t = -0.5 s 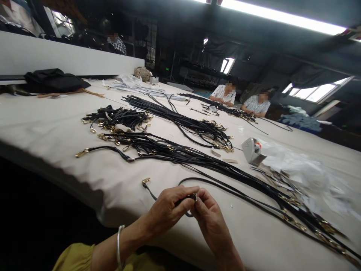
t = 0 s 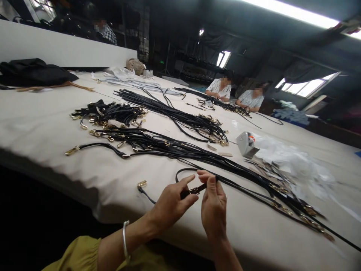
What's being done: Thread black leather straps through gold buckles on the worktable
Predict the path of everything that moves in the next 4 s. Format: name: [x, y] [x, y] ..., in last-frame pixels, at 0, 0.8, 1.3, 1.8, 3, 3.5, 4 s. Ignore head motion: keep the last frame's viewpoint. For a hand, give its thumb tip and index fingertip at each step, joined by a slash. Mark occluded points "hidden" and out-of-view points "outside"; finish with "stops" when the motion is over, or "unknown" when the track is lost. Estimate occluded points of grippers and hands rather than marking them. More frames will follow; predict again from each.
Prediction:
short black strap with gold buckle: [166, 202] [163, 200] [163, 200] [163, 199] [156, 196] [161, 194] [158, 194]
long black leather strap: [237, 187] [230, 185] [228, 185] [227, 182] [231, 180] [231, 191] [223, 189]
left hand: [196, 196]/[195, 175] [194, 200]/[196, 202] [191, 197]/[197, 184] [192, 198]/[196, 176] [186, 196]/[185, 194] [184, 200]/[184, 194] [178, 202]/[179, 194]
right hand: [213, 176]/[202, 178] [212, 194]/[205, 191] [206, 194]/[201, 191] [203, 206]/[196, 193] [173, 191]/[170, 196] [189, 193]/[196, 205] [183, 192]/[183, 201]

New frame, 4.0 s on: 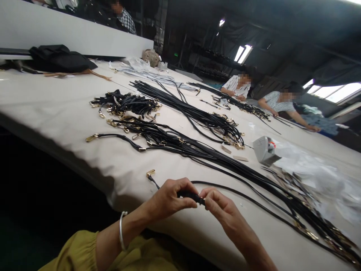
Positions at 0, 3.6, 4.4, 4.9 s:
short black strap with gold buckle: [176, 193] [177, 182] [171, 175] [166, 176]
long black leather strap: [254, 201] [246, 182] [250, 184] [239, 177]
left hand: [199, 207]/[199, 197] [176, 181]/[174, 183] [168, 176]/[169, 172] [167, 178]/[165, 175]
right hand: [205, 197]/[203, 206] [191, 191]/[190, 184] [175, 178]/[173, 173] [172, 176]/[168, 175]

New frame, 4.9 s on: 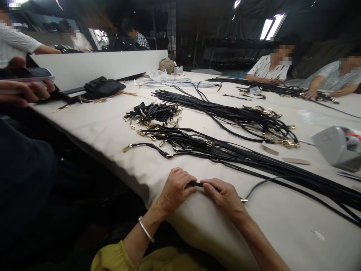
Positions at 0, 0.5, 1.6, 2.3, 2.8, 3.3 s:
short black strap with gold buckle: [197, 184] [195, 187] [199, 187] [203, 193] [201, 193] [201, 190]
long black leather strap: [305, 192] [305, 194] [351, 218] outside [334, 209] outside
left hand: [198, 187]/[196, 183] [199, 190]/[202, 182] [199, 189]/[198, 187] [228, 204]/[224, 202] [226, 208]/[222, 203] [223, 200]/[224, 202]
right hand: [204, 184]/[199, 183] [201, 188]/[202, 188] [219, 198]/[217, 203] [237, 211]/[237, 216] [230, 207]/[226, 212] [235, 206]/[229, 206]

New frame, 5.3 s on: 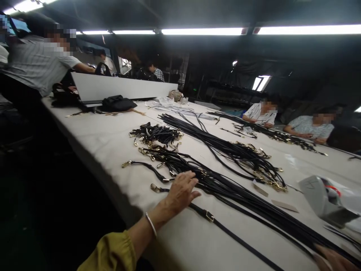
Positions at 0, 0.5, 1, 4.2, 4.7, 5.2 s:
short black strap with gold buckle: hidden hidden [174, 136] [216, 211] [192, 189] [174, 172]
long black leather strap: hidden hidden hidden [252, 266] outside outside
left hand: [201, 195]/[197, 181] [200, 171]/[193, 168] [185, 141]/[183, 139] [219, 202]/[220, 201] unknown

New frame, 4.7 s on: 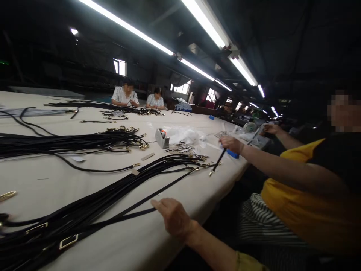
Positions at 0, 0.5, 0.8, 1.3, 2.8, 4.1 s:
long black leather strap: [141, 213] [124, 228] [108, 242] outside outside outside
right hand: [162, 212]/[151, 202] [196, 158]/[191, 157] [108, 187]/[108, 185] [53, 184]/[62, 180] [82, 235]/[90, 236] [63, 260]/[77, 264]

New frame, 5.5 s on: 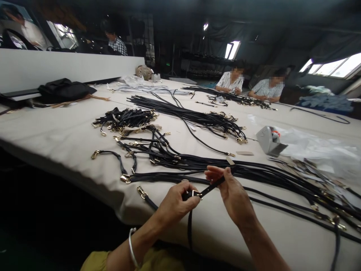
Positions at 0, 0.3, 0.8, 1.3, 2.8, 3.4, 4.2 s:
short black strap with gold buckle: [165, 206] [164, 207] [166, 208] [162, 207] [165, 206] [166, 202] [162, 199]
long black leather strap: [191, 241] [190, 241] [191, 243] [194, 246] [207, 247] [207, 245] [193, 241]
left hand: [198, 199]/[198, 198] [197, 198]/[195, 198] [196, 198]/[196, 199] [196, 195]/[198, 198] [202, 202]/[201, 196] [193, 195]/[196, 194] [192, 197]/[193, 190]
right hand: [227, 167]/[211, 168] [219, 177]/[210, 179] [206, 193]/[202, 190] [208, 188]/[205, 188] [203, 188]/[200, 180] [191, 179]/[184, 174] [195, 184]/[203, 194]

